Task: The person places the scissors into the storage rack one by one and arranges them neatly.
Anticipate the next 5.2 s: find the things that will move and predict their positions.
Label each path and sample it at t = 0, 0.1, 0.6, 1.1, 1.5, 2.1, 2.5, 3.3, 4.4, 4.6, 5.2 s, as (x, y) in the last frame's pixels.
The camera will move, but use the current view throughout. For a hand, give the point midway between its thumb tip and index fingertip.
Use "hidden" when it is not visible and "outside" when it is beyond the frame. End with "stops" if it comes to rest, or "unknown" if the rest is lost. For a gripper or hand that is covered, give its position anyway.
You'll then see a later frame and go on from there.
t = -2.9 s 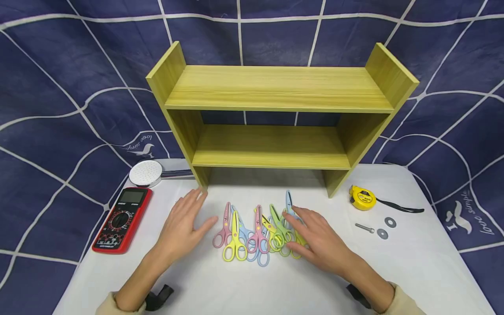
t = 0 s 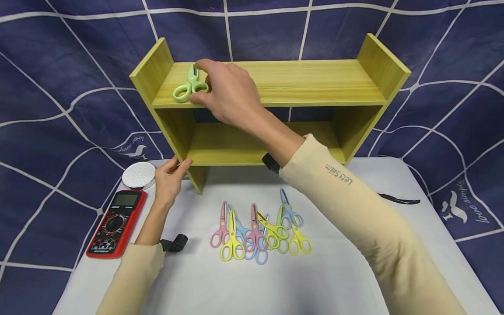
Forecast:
pink craft scissors: (255, 230) (255, 230) (255, 230) (255, 230) (255, 230) (253, 229) (257, 233) (259, 192) (237, 86) (229, 83) (230, 83)
right hand: (187, 79) (187, 79) (188, 88) (239, 164) (247, 235) (248, 248) (251, 252) (251, 210) (232, 76) (223, 78) (250, 137)

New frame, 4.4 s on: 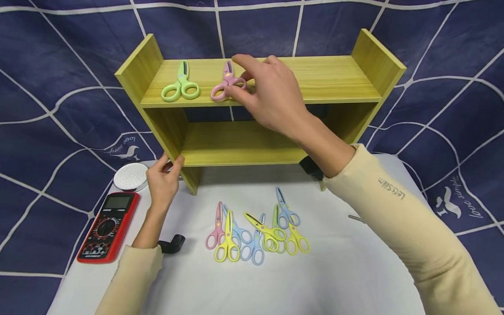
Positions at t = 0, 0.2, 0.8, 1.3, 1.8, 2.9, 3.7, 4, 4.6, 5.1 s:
yellow craft scissors: (265, 230) (265, 230) (265, 230) (261, 227) (270, 243) (280, 152) (273, 101) (267, 83) (261, 79) (262, 79)
right hand: (223, 73) (214, 75) (243, 136) (259, 242) (270, 264) (268, 173) (273, 99) (263, 81) (259, 75) (283, 143)

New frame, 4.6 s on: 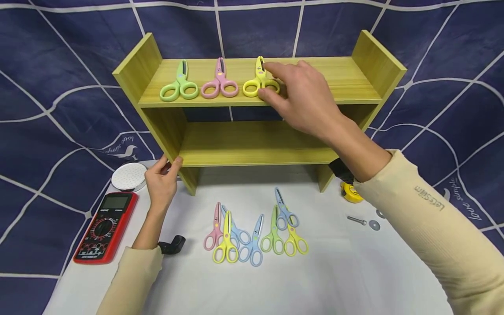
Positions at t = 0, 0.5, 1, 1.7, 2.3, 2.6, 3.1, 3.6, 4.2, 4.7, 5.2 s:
blue craft scissors: (283, 211) (283, 211) (281, 209) (281, 210) (283, 212) (282, 201) (297, 132) (297, 105) (307, 90) (298, 80) (299, 80)
right hand: (258, 75) (283, 144) (280, 222) (280, 223) (281, 226) (278, 220) (289, 152) (305, 109) (316, 86) (305, 76) (300, 139)

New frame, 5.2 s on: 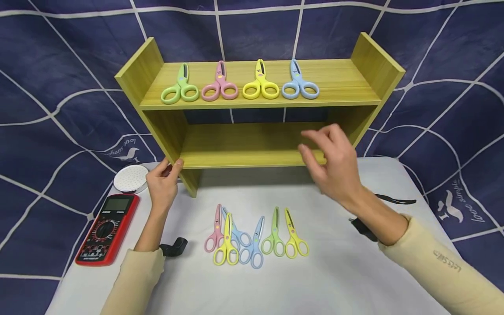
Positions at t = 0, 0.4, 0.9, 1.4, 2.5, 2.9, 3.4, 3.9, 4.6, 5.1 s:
yellow craft scissors: (294, 236) (291, 233) (292, 236) (291, 236) (346, 127) (343, 104) (339, 85) stops
right hand: (299, 140) (283, 231) (291, 255) (290, 254) (345, 144) (353, 108) (349, 85) (350, 88) (278, 225) (268, 255)

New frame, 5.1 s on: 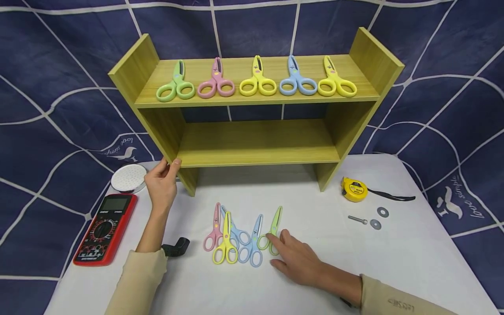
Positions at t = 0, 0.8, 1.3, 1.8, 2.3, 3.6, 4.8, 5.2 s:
green craft scissors: (272, 233) (272, 231) (278, 238) (255, 208) (241, 173) (200, 146) stops
yellow craft scissors: (226, 242) (226, 242) (226, 242) (226, 242) (226, 242) (226, 242) (220, 225) (232, 185)
right hand: (267, 254) (270, 249) (276, 258) (252, 227) (239, 179) (201, 193) (211, 245) (219, 201)

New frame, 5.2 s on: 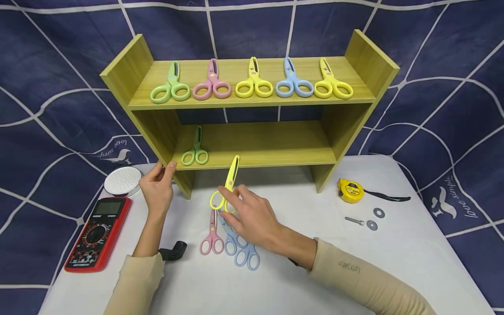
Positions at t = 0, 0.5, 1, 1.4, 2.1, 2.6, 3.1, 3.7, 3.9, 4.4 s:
yellow craft scissors: (228, 187) (230, 164) (224, 148) stops
blue craft scissors: (232, 238) (232, 238) (232, 238) (232, 238) (229, 232) (230, 235) (234, 205) (253, 169) (252, 164) (253, 146)
right hand: (215, 204) (224, 171) (222, 152) (215, 188) (218, 251) (221, 256) (221, 225) (245, 181) (250, 170) (248, 151)

